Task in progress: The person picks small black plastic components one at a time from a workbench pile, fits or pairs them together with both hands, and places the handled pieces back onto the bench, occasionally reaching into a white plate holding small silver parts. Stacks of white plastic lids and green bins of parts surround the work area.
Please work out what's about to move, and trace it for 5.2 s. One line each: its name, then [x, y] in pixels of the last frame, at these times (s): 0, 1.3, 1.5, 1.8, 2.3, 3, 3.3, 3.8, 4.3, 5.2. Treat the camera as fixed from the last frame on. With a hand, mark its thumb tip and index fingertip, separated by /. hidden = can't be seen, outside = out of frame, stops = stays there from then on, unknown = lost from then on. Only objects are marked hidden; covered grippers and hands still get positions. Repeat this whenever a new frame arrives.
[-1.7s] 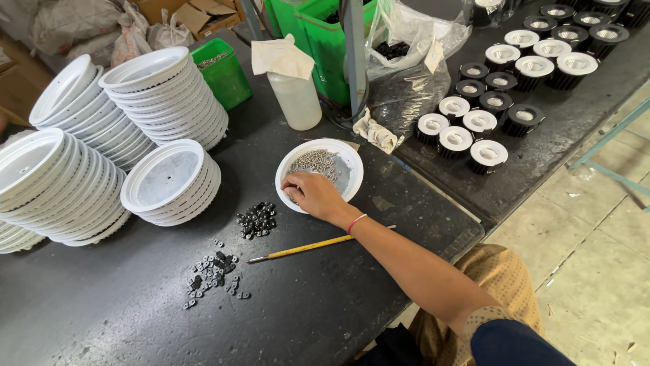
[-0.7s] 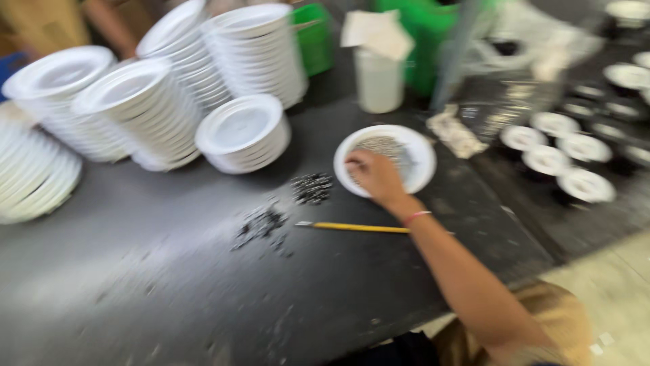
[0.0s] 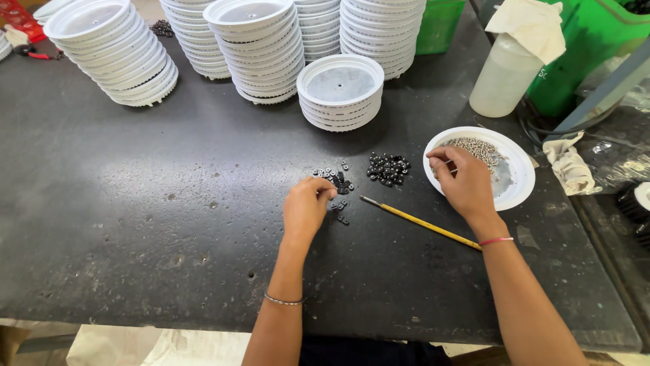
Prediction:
small black plastic clip: [332, 190] [379, 193] [379, 191] [380, 192] [382, 193] [385, 193] [385, 192] stops
left hand: [332, 193]/[330, 190] [372, 195]/[378, 188] [373, 195]/[379, 187] [374, 196]/[379, 188] [377, 198]/[382, 189] [380, 199]/[384, 190] [379, 197]/[382, 186] [375, 193]/[376, 187] stops
right hand: [434, 160]/[433, 155] [475, 162]/[463, 156] [475, 167]/[462, 162] [466, 165]/[458, 156] [447, 173]/[447, 166] [444, 174]/[442, 169] [445, 168]/[444, 165] [389, 187]/[387, 181] [386, 189]/[385, 183] [389, 187]/[383, 185]

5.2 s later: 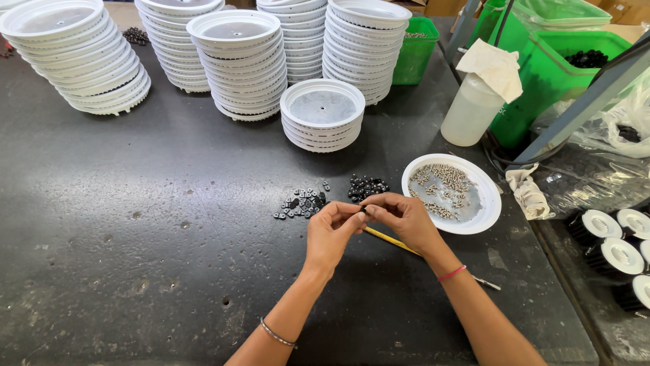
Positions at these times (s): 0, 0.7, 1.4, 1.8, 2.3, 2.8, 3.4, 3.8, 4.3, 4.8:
small black plastic clip: [364, 209] [364, 212] [362, 214] [349, 202] [345, 199] [335, 193] [334, 199] [342, 201] [362, 207] [361, 211]
tiny silver screw: [364, 208] [364, 210] [362, 212] [349, 201] hidden hidden hidden hidden hidden hidden
tiny silver screw: hidden hidden hidden hidden hidden [414, 179] [381, 191] [371, 196] [365, 206] [361, 210]
left hand: [361, 215]/[360, 210] [364, 218]/[362, 215] [361, 221]/[360, 214] [343, 206]/[342, 200] [336, 201]/[340, 193] [334, 201]/[339, 195] [337, 204]/[341, 203] [342, 205]/[348, 203] [356, 211]/[356, 208] [358, 216]/[359, 213]
right hand: [372, 209]/[365, 206] [368, 213]/[366, 211] [365, 213]/[367, 211] [422, 188]/[422, 183] [439, 198]/[442, 195] [418, 184]/[418, 179] [387, 196]/[385, 189] [379, 200]/[376, 193] [371, 210]/[372, 204] [369, 215]/[367, 206]

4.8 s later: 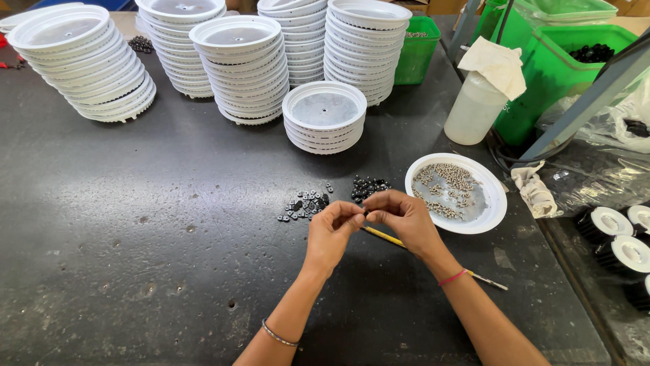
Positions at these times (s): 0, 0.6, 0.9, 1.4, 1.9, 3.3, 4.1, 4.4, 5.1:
thin yellow screwdriver: [427, 255] [427, 255] [427, 255] [417, 241] [408, 237] [410, 226] stops
small black plastic clip: [365, 212] [366, 208] [350, 197] [319, 189] [324, 192] [329, 200] stops
tiny silver screw: [365, 211] [366, 207] [350, 197] [321, 190] [326, 192] [332, 200] stops
left hand: [362, 217]/[362, 214] [366, 218]/[364, 208] [348, 204]/[346, 196] [316, 193]/[318, 184] [321, 195]/[324, 187] [328, 202]/[330, 192] stops

